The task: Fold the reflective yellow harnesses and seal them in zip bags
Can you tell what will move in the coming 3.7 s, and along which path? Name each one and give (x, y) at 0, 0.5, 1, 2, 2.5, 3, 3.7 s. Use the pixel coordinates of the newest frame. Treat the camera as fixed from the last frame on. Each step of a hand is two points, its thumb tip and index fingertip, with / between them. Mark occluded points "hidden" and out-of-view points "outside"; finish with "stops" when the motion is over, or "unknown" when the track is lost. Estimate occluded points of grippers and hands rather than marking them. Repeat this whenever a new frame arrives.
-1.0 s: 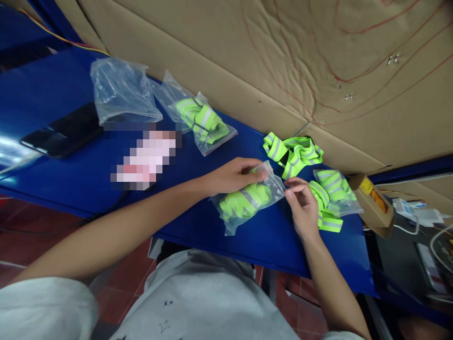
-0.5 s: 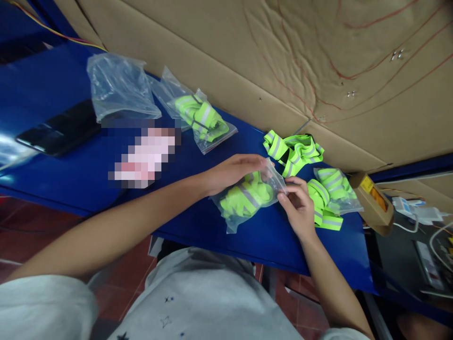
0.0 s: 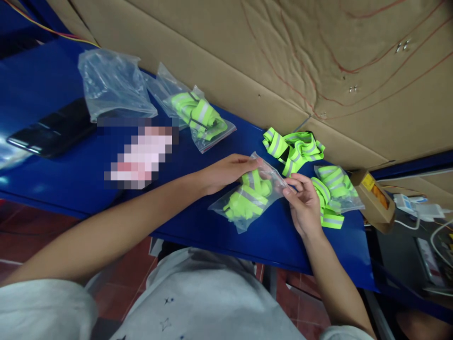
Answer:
zip bag with folded yellow harness: (248, 196) (249, 194) (249, 197) (252, 205) (252, 209) (251, 220) (248, 223)
left hand: (270, 160)/(270, 174) (267, 155)/(272, 164) (269, 158)/(274, 167) (273, 168)/(278, 177) (273, 174)/(280, 180) (276, 188)/(283, 186) (273, 189)/(267, 193)
right hand: (285, 188)/(290, 178) (286, 188)/(286, 192) (283, 190)/(283, 193) (281, 190)/(282, 196) (278, 191)/(278, 195) (274, 193)/(274, 198) (268, 197)/(267, 200)

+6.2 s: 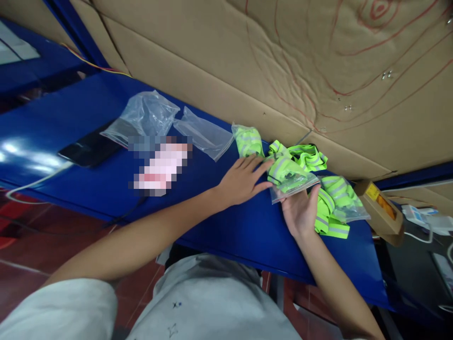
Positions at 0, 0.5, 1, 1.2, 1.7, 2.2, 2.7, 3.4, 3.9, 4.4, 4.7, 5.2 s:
zip bag with folded yellow harness: (289, 177) (276, 178) (268, 171) (266, 168) (264, 168) (253, 136) (211, 120) (212, 127) stops
empty clear zip bag: (204, 133) (204, 133) (204, 133) (204, 133) (204, 133) (204, 133) (195, 112) (186, 91) (262, 162) (255, 158) (245, 146) (245, 146)
loose reflective yellow harness: (301, 157) (301, 157) (301, 157) (301, 157) (301, 157) (301, 157) (301, 157) (301, 157) (297, 160) (327, 159) (319, 187) (271, 186)
left hand: (271, 184)/(272, 163) (281, 209)/(272, 196) (269, 195)/(267, 196) (268, 192)/(265, 194) (271, 195)/(270, 195) (246, 142)/(261, 125) (208, 146)/(206, 107) (211, 115)/(219, 83) (247, 170)/(258, 171) (265, 200)/(269, 194) (270, 178)/(273, 170) (270, 182)/(272, 172)
right hand: (319, 182)/(292, 171) (291, 193)/(281, 177) (280, 188)/(283, 190) (275, 192)/(281, 187) (276, 193)/(281, 181) (272, 197)/(266, 188) (261, 208)/(253, 200) (261, 205)/(253, 199) (287, 169)/(308, 151) (353, 158)/(357, 152) (341, 174)/(346, 170) (293, 193)/(308, 173)

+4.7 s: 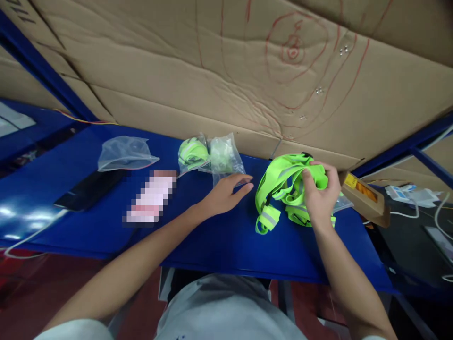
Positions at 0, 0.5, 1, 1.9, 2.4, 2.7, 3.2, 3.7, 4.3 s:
loose reflective yellow harness: (290, 186) (251, 194) (241, 192) (236, 188) (236, 188) (237, 189) (237, 188) (232, 176) (251, 185)
left hand: (250, 187)/(253, 179) (250, 190)/(253, 181) (239, 173)/(248, 178) (232, 171)/(243, 179) (237, 174)/(245, 182) (238, 173)/(244, 180) (237, 175)/(243, 181) (238, 185)/(236, 177) (249, 188)/(247, 180)
right hand: (304, 171)/(309, 167) (273, 196)/(278, 176) (245, 232)/(229, 224) (262, 174)/(260, 180) (258, 157)/(256, 161) (259, 155)/(258, 160) (260, 156)/(255, 156) (231, 217)/(236, 196) (271, 192)/(269, 190)

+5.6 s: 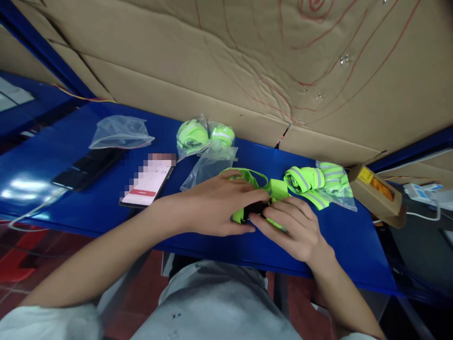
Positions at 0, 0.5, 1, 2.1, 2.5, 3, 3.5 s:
empty clear zip bag: (209, 166) (209, 166) (209, 166) (186, 132) (199, 128) stops
loose reflective yellow harness: (256, 195) (260, 197) (265, 172) (273, 188) (272, 188) (277, 192) (286, 191)
left hand: (254, 229)/(263, 205) (217, 184)/(236, 176) (188, 125)/(189, 120) (202, 160)/(220, 152) (279, 210)/(276, 161) (276, 195)/(275, 182) (273, 174)/(272, 170)
right hand: (262, 221)/(255, 219) (302, 199)/(298, 186) (345, 183)/(349, 170) (307, 185)/(311, 178) (298, 196)/(295, 191) (296, 200)/(289, 197) (279, 187)/(280, 171)

